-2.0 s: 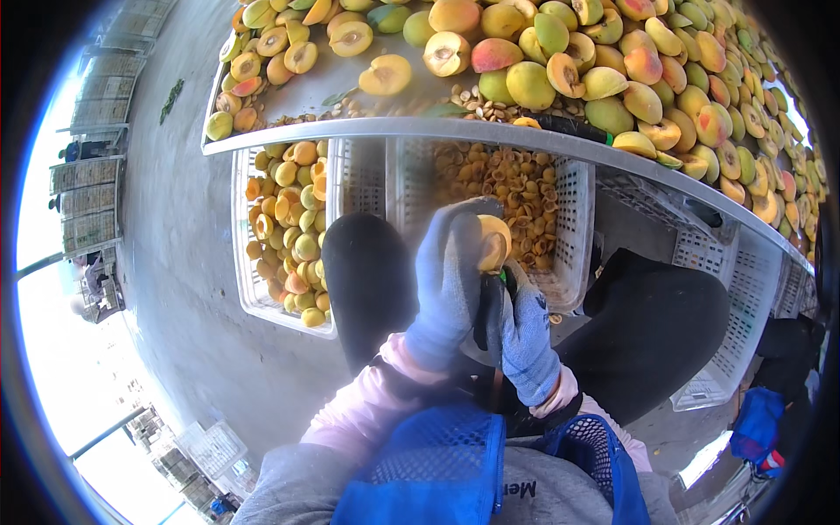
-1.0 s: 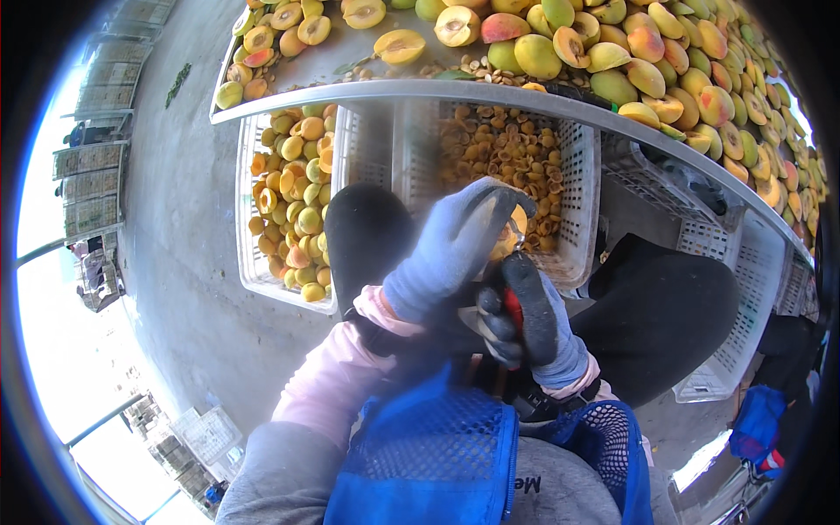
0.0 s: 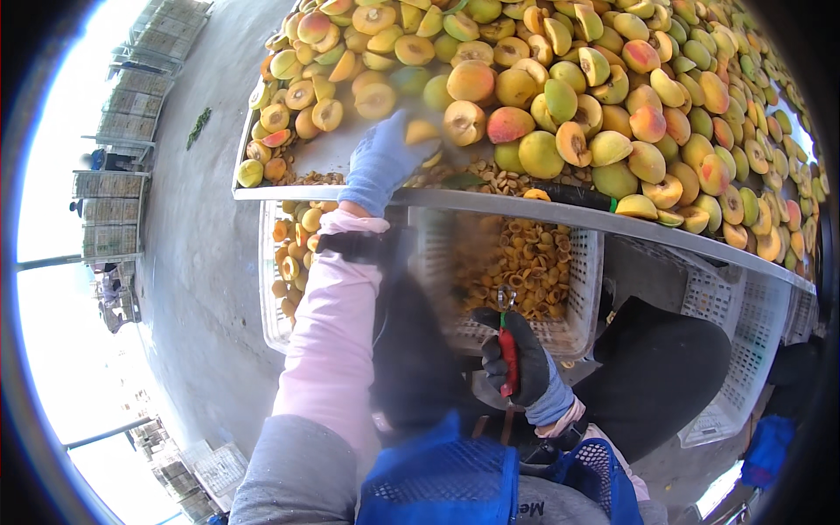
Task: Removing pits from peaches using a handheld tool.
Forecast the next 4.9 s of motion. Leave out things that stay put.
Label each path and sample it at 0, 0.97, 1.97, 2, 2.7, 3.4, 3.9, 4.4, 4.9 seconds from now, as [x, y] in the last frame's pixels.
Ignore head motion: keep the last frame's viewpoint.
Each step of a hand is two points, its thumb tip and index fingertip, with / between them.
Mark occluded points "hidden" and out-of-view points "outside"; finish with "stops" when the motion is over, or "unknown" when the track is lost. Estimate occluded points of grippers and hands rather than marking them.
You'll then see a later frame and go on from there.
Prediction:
red and green pitting tool: [507, 341] [526, 343] [525, 342] [524, 342] [524, 329] [553, 324] [548, 334] [519, 357] [514, 383]
yellow peach half: [421, 134] [530, 319] [291, 281] [291, 281] hidden hidden hidden hidden hidden
orange-yellow peach half: hidden hidden hidden hidden [384, 118] [508, 326] [514, 335] [507, 329] [519, 328]
left hand: [429, 139]/[411, 118] [522, 302]/[527, 290] [305, 273]/[284, 270] [306, 265]/[285, 260] [395, 125]/[373, 100] [517, 361]/[518, 277] [502, 329]/[509, 296] [487, 325]/[495, 301] [511, 319]/[520, 299]
right hand: [517, 315]/[483, 318] [509, 366]/[506, 345] [534, 319]/[514, 339] [535, 317]/[515, 338] [533, 305]/[510, 325] [532, 329]/[519, 306] [529, 347]/[523, 322] [508, 365]/[512, 346] [514, 361]/[494, 366]

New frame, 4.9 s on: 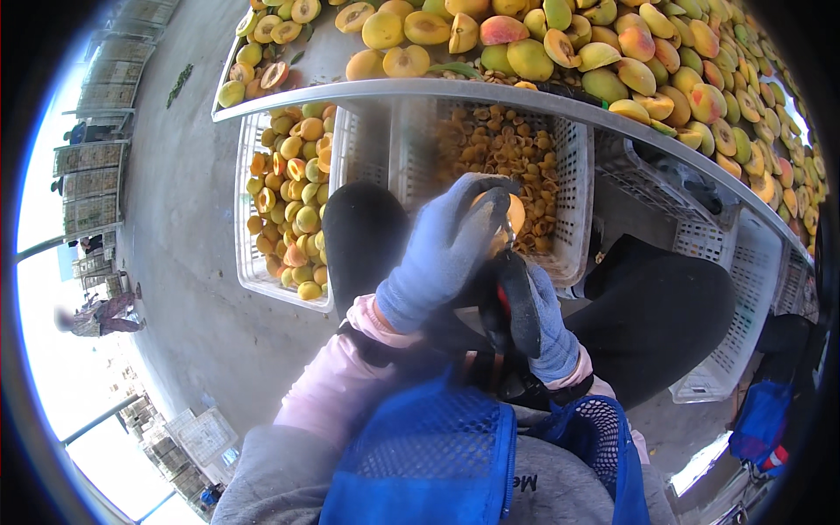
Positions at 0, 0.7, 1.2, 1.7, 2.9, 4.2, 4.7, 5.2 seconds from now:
red and green pitting tool: [504, 291] [522, 265] [519, 248] [508, 226] [548, 232] [512, 260] [502, 299] [500, 289]
orange-yellow peach half: [508, 219] [349, 211] hidden hidden hidden hidden hidden hidden
blushed yellow peach half: [366, 66] [366, 66] [369, 63] [451, 156] [500, 207] [496, 229] [493, 228] [495, 238]
left hand: [499, 205]/[507, 189] [355, 206]/[340, 191] [373, 65]/[350, 50] [448, 183]/[432, 111] [465, 186]/[483, 179] [498, 201]/[505, 190] [497, 224]/[502, 195] [480, 211]/[507, 226]
right hand: [504, 263]/[480, 273] [531, 236]/[515, 263] [528, 223]/[500, 244] [507, 217]/[485, 233] [515, 231]/[511, 220] [505, 259]/[489, 263] [510, 262]/[480, 303] [501, 260]/[501, 306]

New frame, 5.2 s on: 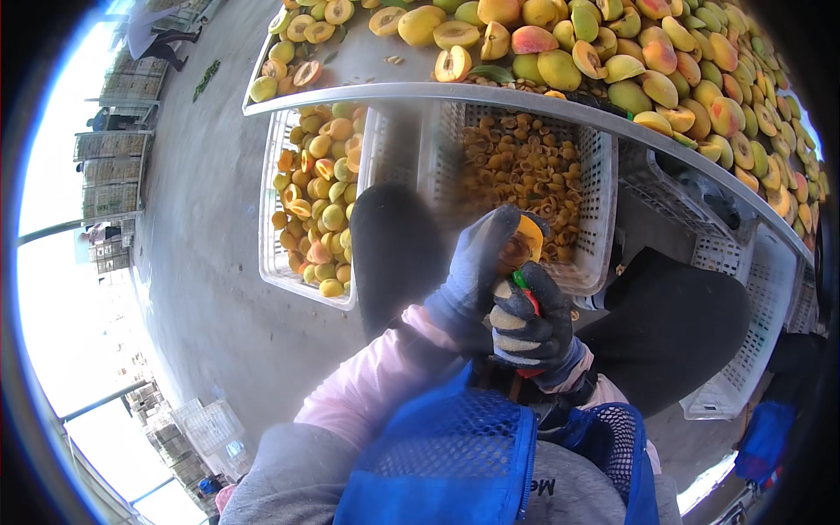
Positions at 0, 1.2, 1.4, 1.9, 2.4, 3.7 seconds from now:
red and green pitting tool: [526, 291] [605, 151] [558, 135] [663, 193] [667, 173] [558, 213]
left hand: [510, 214]/[534, 231] [580, 322]/[572, 305] [576, 349]/[557, 321] [554, 228]/[562, 202] outside [478, 196]/[510, 184]
right hand: [528, 263]/[527, 307] [622, 122]/[590, 126] [545, 128]/[543, 131] [679, 159]/[661, 155] [678, 149]/[647, 160] [530, 218]/[526, 206]

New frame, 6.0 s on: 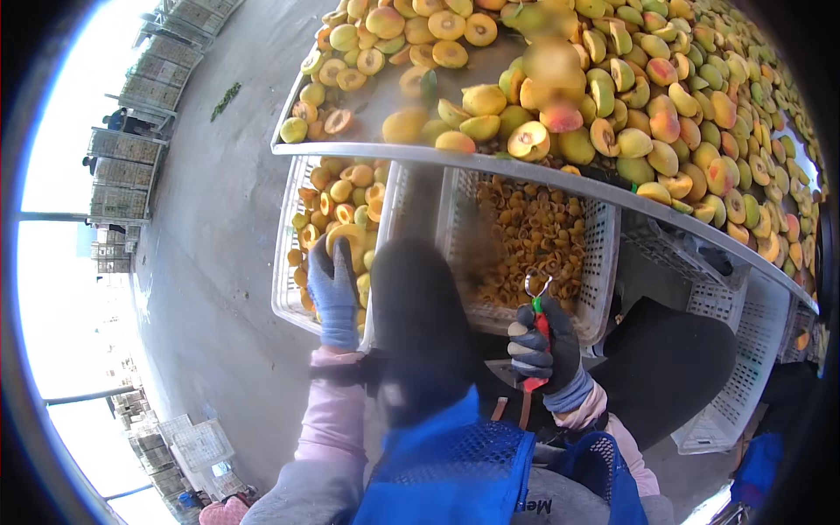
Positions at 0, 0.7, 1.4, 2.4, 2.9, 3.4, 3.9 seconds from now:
red and green pitting tool: [541, 320] [549, 296] [551, 295] [534, 323] [536, 323] [532, 350] [530, 326]
yellow peach half: [404, 126] [437, 149] [514, 274] [519, 289] [530, 289] [532, 301] [323, 247]
left hand: [357, 254]/[338, 247] [443, 162]/[432, 120] [515, 281]/[499, 248] [503, 282]/[503, 256] [515, 277]/[517, 256] [529, 280]/[546, 289] [327, 249]/[306, 246]
right hand: [551, 302]/[533, 320] [560, 277]/[523, 289] [532, 297]/[537, 288] [523, 335]/[526, 315] [526, 334]/[513, 326] [540, 321]/[518, 357] [537, 303]/[525, 327]

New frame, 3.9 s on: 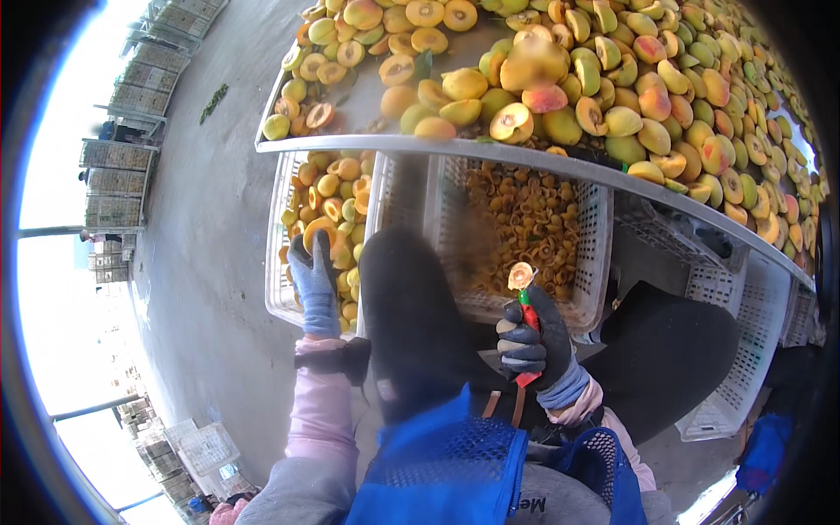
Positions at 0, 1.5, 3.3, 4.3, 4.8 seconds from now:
red and green pitting tool: [528, 312] [551, 279] [531, 308] [525, 290] [529, 308]
blushed orange peach half: [434, 129] [523, 266] hidden hidden hidden
yellow-green peach half: [415, 119] [415, 119] [415, 119] [518, 247] [525, 274]
left hand: [324, 238]/[304, 236] [514, 249]/[519, 242] [369, 196]/[348, 183] [509, 231]/[517, 219] [513, 253]/[523, 240]
right hand: [536, 288]/[522, 313] [532, 279]/[535, 272] [538, 285]/[517, 304] [520, 298]/[519, 282] [517, 317]/[514, 298]

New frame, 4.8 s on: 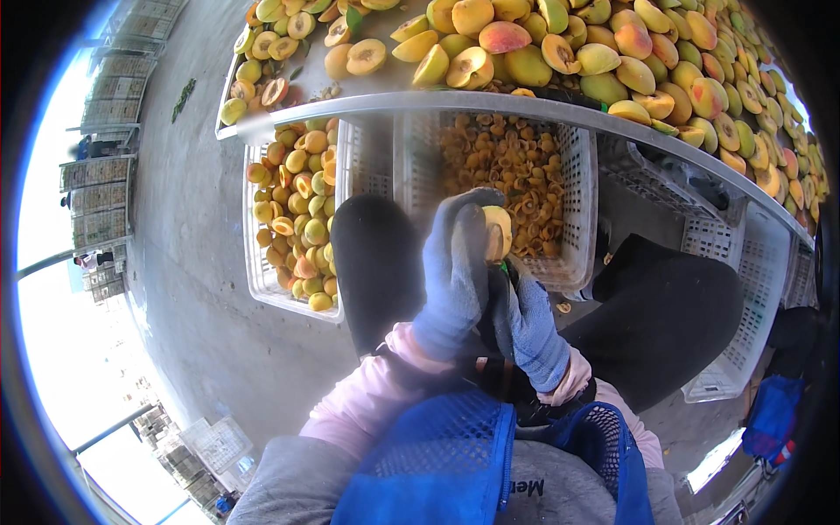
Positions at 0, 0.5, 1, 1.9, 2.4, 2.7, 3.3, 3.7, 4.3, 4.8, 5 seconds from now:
red and green pitting tool: [505, 270] [512, 311] [514, 269] [512, 233] [507, 252] [514, 299] [527, 264] [513, 257] [508, 229] [507, 255] [508, 266]
yellow-green peach half: [493, 234] [510, 254] [395, 227] hidden hidden hidden hidden hidden hidden hidden hidden
yellow peach half: [366, 56] [366, 56] [366, 56] [440, 137] [492, 206] [515, 231] [285, 204] hidden hidden hidden hidden
orange-yellow peach half: [339, 62] [339, 62] [339, 62] [339, 62] [339, 62] [339, 62] [339, 62] [365, 46] [471, 128] [497, 207] [502, 219]
left hand: [476, 211]/[488, 195] [510, 228]/[527, 228] [376, 209]/[382, 195] [442, 142]/[436, 117] [472, 192]/[483, 171] [504, 211]/[514, 203] [279, 201]/[281, 191] [366, 70]/[364, 37] [439, 166]/[459, 118] [474, 193]/[486, 180] [481, 205]/[492, 193]
right hand: [491, 281]/[487, 261] [517, 276]/[499, 323] [529, 242]/[513, 261] [509, 231]/[494, 238] [491, 266]/[492, 244] [523, 265]/[494, 305] [537, 241]/[518, 260] [519, 235]/[498, 255] [506, 229]/[484, 239] [498, 266]/[499, 249] [495, 278]/[492, 264]

